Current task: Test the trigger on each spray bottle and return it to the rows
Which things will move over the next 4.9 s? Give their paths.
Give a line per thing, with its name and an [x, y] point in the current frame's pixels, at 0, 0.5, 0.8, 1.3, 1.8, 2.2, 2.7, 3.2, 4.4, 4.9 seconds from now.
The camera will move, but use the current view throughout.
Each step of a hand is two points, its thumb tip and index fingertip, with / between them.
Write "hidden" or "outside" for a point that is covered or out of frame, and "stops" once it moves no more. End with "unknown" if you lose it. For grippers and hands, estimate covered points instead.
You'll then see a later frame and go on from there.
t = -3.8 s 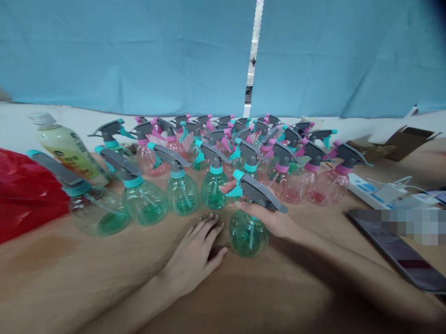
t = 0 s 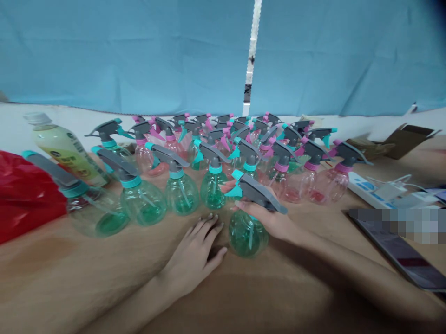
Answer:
green spray bottle with grey and teal trigger: [248, 221] [248, 220] [248, 220] [248, 221] [249, 221] [248, 221] [248, 221] [248, 220] [252, 223] [224, 248]
left hand: [224, 247]/[223, 226] [224, 248]/[223, 226] [225, 248]/[223, 226] [224, 248]/[223, 226] [224, 248]/[223, 225] [224, 248]/[223, 225] [224, 248]/[223, 225] [224, 248]/[223, 225] [224, 248]/[224, 226] [221, 261]/[218, 217]
right hand: [235, 204]/[227, 195] [238, 206]/[226, 193] [246, 207]/[229, 199] [247, 206]/[237, 206] [241, 206]/[228, 192] [240, 205]/[231, 195] [242, 205]/[233, 198] [242, 206]/[229, 194] [239, 205]/[227, 191] [219, 206]/[209, 189]

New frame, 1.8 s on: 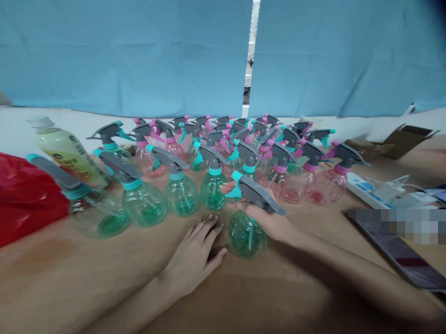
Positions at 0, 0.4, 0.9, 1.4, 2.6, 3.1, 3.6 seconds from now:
green spray bottle with grey and teal trigger: [247, 222] [247, 222] [247, 222] [247, 222] [248, 224] [232, 231] [143, 264]
left hand: [224, 249]/[223, 226] [224, 249]/[223, 226] [224, 249]/[223, 226] [224, 249]/[223, 226] [224, 249]/[224, 227] [222, 262]/[218, 218] [162, 287]/[139, 242]
right hand: [240, 207]/[227, 193] [240, 206]/[231, 197] [241, 207]/[233, 200] [241, 207]/[229, 196] [238, 206]/[226, 193] [218, 207]/[209, 191] [96, 256]/[87, 236]

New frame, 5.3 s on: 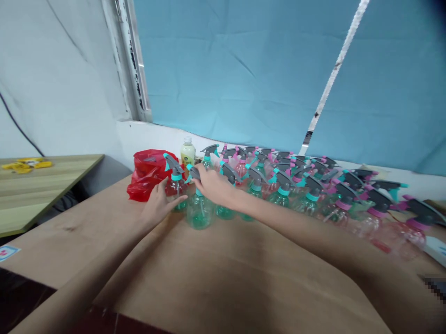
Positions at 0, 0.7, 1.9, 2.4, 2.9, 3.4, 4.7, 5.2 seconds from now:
green spray bottle with grey and teal trigger: [199, 202] [247, 239] [309, 248] [321, 231] stops
left hand: [184, 195]/[169, 178] [260, 260]/[249, 224] [315, 277]/[310, 235] [293, 252]/[292, 231] [293, 249]/[293, 233] stops
right hand: [195, 179]/[195, 170] [261, 218]/[252, 197] [324, 218]/[318, 210] [324, 207]/[317, 200] [320, 210]/[312, 196] [321, 211]/[313, 202] stops

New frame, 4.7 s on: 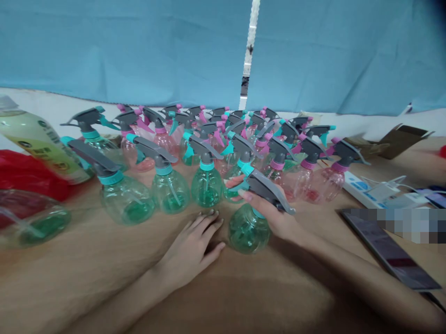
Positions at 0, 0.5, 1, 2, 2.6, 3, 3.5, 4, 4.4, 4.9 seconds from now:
green spray bottle with grey and teal trigger: [249, 218] [249, 218] [250, 219] [252, 219] [256, 221] stops
right hand: [241, 196]/[232, 185] [241, 196]/[233, 184] [241, 196]/[233, 186] [244, 194]/[244, 204] [245, 194]/[237, 189] [245, 196]/[241, 191] [245, 196]/[238, 190] [243, 195]/[234, 187] [244, 197]/[238, 190] [245, 195]/[243, 198]

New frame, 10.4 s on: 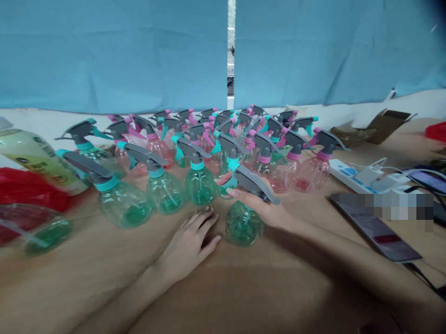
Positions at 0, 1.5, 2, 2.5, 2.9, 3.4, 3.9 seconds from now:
green spray bottle with grey and teal trigger: [245, 212] [215, 231] [100, 280] [59, 246] [65, 225] [70, 215] [70, 215]
green spray bottle with grey and teal trigger: [122, 195] [122, 195] [122, 195] [122, 195] [113, 209] [113, 216] [150, 246]
left hand: [219, 237]/[219, 216] [221, 271]/[205, 220] [124, 299]/[95, 261] [60, 266]/[30, 241] [67, 239]/[42, 218] [54, 246]/[21, 222] [149, 279]/[127, 234]
right hand: [231, 193]/[223, 181] [193, 212]/[188, 194] [4, 300]/[26, 256] [10, 220]/[21, 189] [65, 179]/[72, 160] [68, 188]/[72, 169] [88, 231]/[91, 205]

